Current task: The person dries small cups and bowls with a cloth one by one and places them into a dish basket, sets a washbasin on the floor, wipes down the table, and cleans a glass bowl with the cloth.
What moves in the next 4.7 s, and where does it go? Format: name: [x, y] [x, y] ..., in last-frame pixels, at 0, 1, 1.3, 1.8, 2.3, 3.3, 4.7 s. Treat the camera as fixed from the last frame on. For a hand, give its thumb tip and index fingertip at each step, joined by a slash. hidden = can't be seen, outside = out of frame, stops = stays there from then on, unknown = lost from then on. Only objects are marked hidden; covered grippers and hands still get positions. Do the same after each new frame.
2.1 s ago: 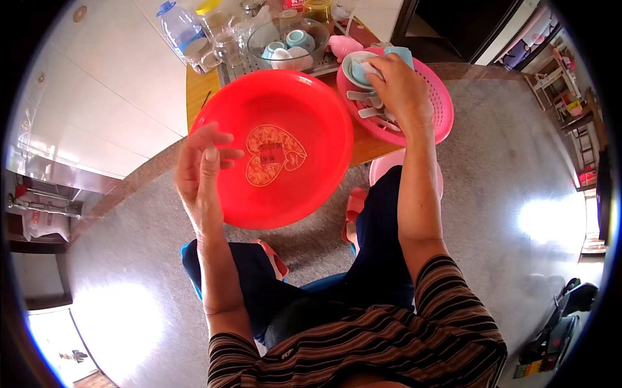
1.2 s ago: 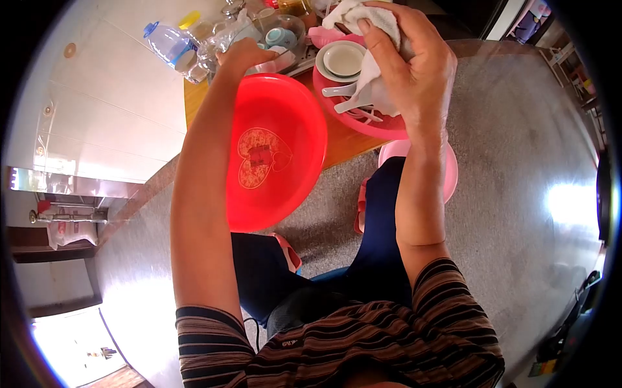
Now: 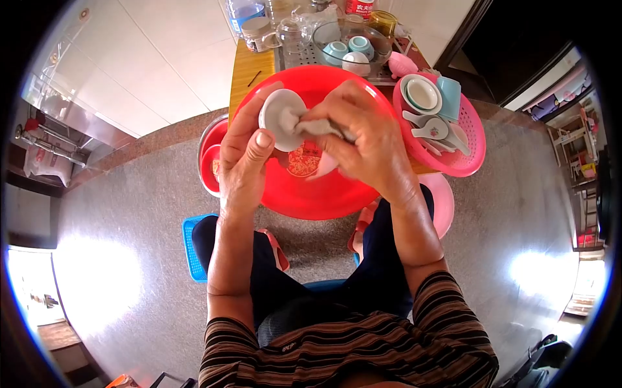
white drying cloth: [321, 136] [313, 145] [300, 150] [276, 139] [325, 160] [336, 150] [302, 133]
small white teacup: [282, 118] [286, 114] [269, 116] [281, 128] [290, 141] [299, 129] [281, 126]
left hand: [263, 129]/[269, 91] [276, 138]/[289, 93] [257, 135]/[264, 95] [290, 144]/[286, 128] [309, 161]/[298, 144] [263, 135]/[285, 125] [300, 151]/[305, 133]
right hand: [311, 142]/[306, 122] [309, 153]/[303, 130] [295, 160]/[292, 130] [285, 164]/[280, 142] [328, 115]/[303, 100] [338, 103]/[326, 78] [295, 138]/[292, 117]

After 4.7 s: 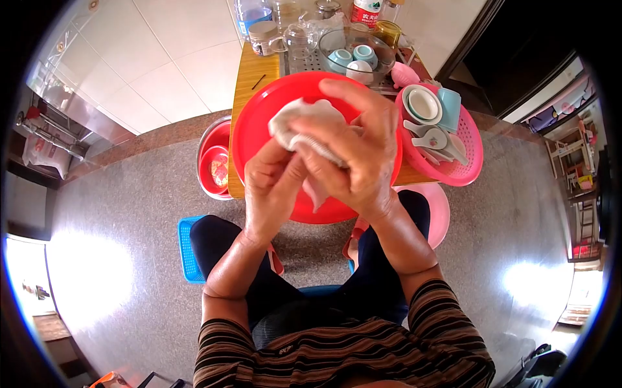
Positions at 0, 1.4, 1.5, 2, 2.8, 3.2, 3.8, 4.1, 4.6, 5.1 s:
white drying cloth: [309, 136] [407, 99] [326, 117] [329, 121] [361, 112] [545, 170] [550, 199] [550, 192] [532, 165] [422, 94]
small white teacup: [290, 128] [325, 137] [324, 136] [317, 135] [307, 132] [447, 130] [455, 142] stops
small white teacup: [360, 72] [360, 72] [360, 72] [360, 72] [360, 72] [360, 72] [360, 72] [358, 74] [352, 78] [342, 88]
left hand: [306, 154]/[311, 137] [309, 140]/[325, 129] [291, 134]/[309, 118] [303, 148]/[309, 136] [307, 147]/[312, 133] [454, 136]/[449, 130] [472, 151]/[466, 143] [410, 72]/[399, 65] [371, 76]/[347, 58] [337, 98]/[340, 71]
right hand: [302, 141]/[301, 120] [435, 98]/[449, 81] [339, 121]/[340, 99] [333, 126]/[336, 97] [361, 107]/[356, 88] [567, 179]/[564, 161] [573, 211]/[573, 192] [573, 203]/[573, 183] [559, 170]/[553, 145] [411, 100]/[431, 78]

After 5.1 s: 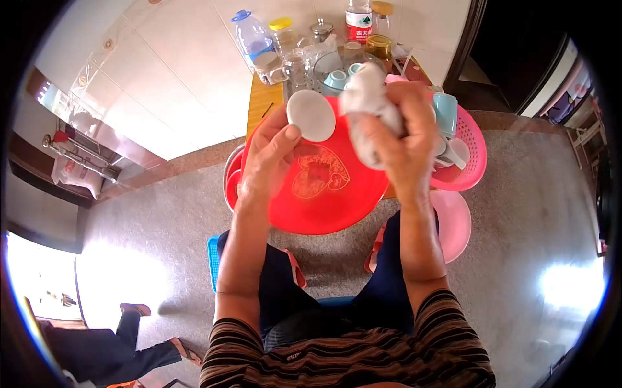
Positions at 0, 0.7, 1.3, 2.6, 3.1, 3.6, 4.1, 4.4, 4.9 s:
white drying cloth: [369, 109] [280, 143] [294, 146] [269, 150] [280, 143] [301, 147] [283, 150] [307, 152] [309, 153]
small white teacup: [311, 115] [274, 159] [279, 162] [263, 155] [266, 145] [287, 162] [273, 157] [267, 146] [278, 150]
left hand: [296, 128]/[307, 101] [273, 175]/[274, 138] [294, 183]/[281, 156] [256, 164]/[275, 150] [248, 155]/[271, 136] [279, 175]/[293, 159] [281, 169]/[286, 158] [255, 167]/[266, 147] [280, 167]/[282, 154]
right hand: [360, 117]/[376, 91] [285, 159]/[280, 141] [291, 141]/[282, 130] [269, 171]/[264, 137] [274, 156]/[278, 127] [290, 141]/[289, 133] [284, 164]/[291, 139] [298, 142]/[309, 124] [296, 142]/[294, 126]

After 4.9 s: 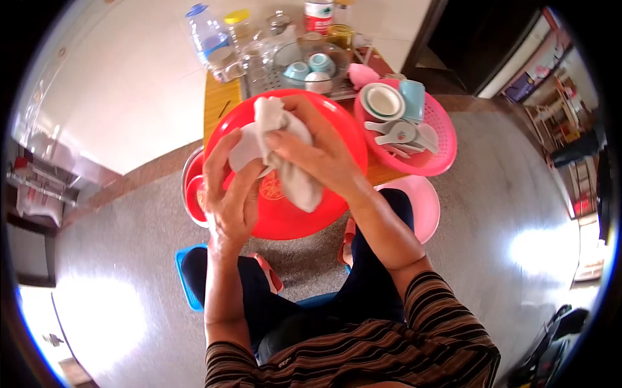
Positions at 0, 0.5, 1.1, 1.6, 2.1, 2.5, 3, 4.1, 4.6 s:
white drying cloth: [288, 150] [277, 162] [279, 159] [280, 159] [280, 157] [283, 157] [277, 166] [291, 164] [251, 174]
small white teacup: [248, 150] [246, 169] [257, 175] [252, 166] [258, 171] [250, 160] [244, 155] [253, 165] [234, 153]
left hand: [253, 169]/[253, 155] [256, 198]/[235, 140] [222, 170]/[258, 151] [255, 190]/[244, 138] [252, 184]/[258, 142] [247, 189]/[243, 130] [245, 177]/[237, 129] [251, 187]/[245, 133] [217, 174]/[224, 136]
right hand: [273, 139]/[267, 121] [261, 161]/[277, 143] [262, 165]/[266, 139] [269, 153]/[269, 132] [265, 158]/[272, 130] [262, 147]/[277, 136] [265, 141]/[281, 145] [266, 157]/[278, 141] [254, 185]/[241, 167]

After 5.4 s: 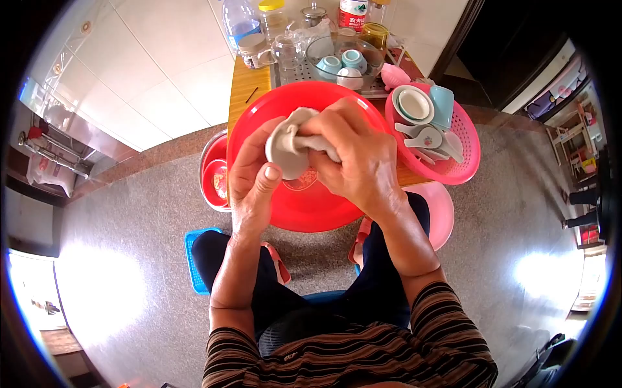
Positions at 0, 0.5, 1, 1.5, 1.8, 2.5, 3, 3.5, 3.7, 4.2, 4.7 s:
white drying cloth: [306, 139] [304, 151] [305, 148] [313, 176] [319, 122] [311, 180] [308, 172] [291, 182] [312, 160] [305, 154] [331, 157]
small white teacup: [287, 150] [278, 146] [280, 149] [286, 143] [297, 150] [277, 148] [278, 149] [272, 148] [288, 162] [259, 123] [269, 138]
left hand: [272, 166]/[271, 123] [282, 172]/[263, 119] [286, 174]/[267, 123] [282, 181]/[270, 125] [297, 173]/[279, 123] [288, 175]/[275, 123] [283, 176]/[278, 124] [248, 162]/[273, 129] [294, 178]/[290, 132] [286, 169]/[281, 126] [297, 175]/[275, 132]
right hand: [306, 152]/[307, 133] [301, 156]/[302, 137] [301, 154]/[299, 135] [300, 178]/[295, 158] [313, 145]/[314, 130] [289, 165]/[288, 148] [299, 161]/[290, 146] [290, 186]/[276, 166] [309, 143]/[308, 121] [297, 155]/[295, 107] [327, 136]/[312, 113]

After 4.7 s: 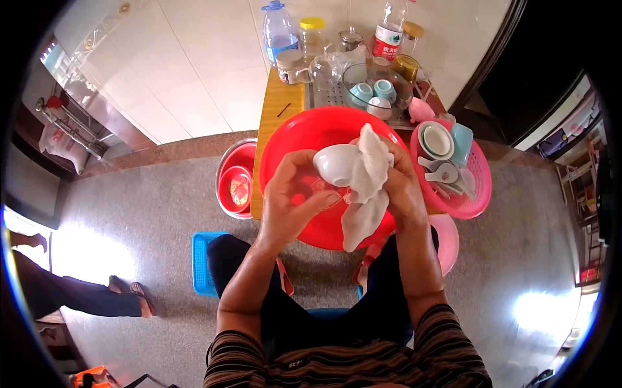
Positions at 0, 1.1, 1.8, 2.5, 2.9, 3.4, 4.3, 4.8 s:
white drying cloth: [367, 184] [357, 173] [354, 197] [527, 179] [545, 209] [529, 208] [505, 166] [367, 209]
small white teacup: [335, 165] [322, 183] [322, 165] [432, 169] [480, 181] [467, 179] stops
small white teacup: [379, 108] [379, 108] [379, 108] [379, 108] [379, 108] [384, 105] [399, 98] [346, 173]
left hand: [336, 196]/[320, 154] [339, 199]/[325, 171] [289, 166]/[315, 159] [450, 169]/[438, 170] [493, 183]/[486, 179] [442, 121]/[436, 116] [392, 84]/[398, 88] [362, 212]/[342, 149]
right hand: [367, 165]/[354, 141] [341, 183]/[342, 161] [332, 196]/[333, 145] [546, 182]/[544, 167] [561, 217]/[563, 207] [559, 208]/[561, 194] [528, 153]/[524, 144] [360, 182]/[373, 156]

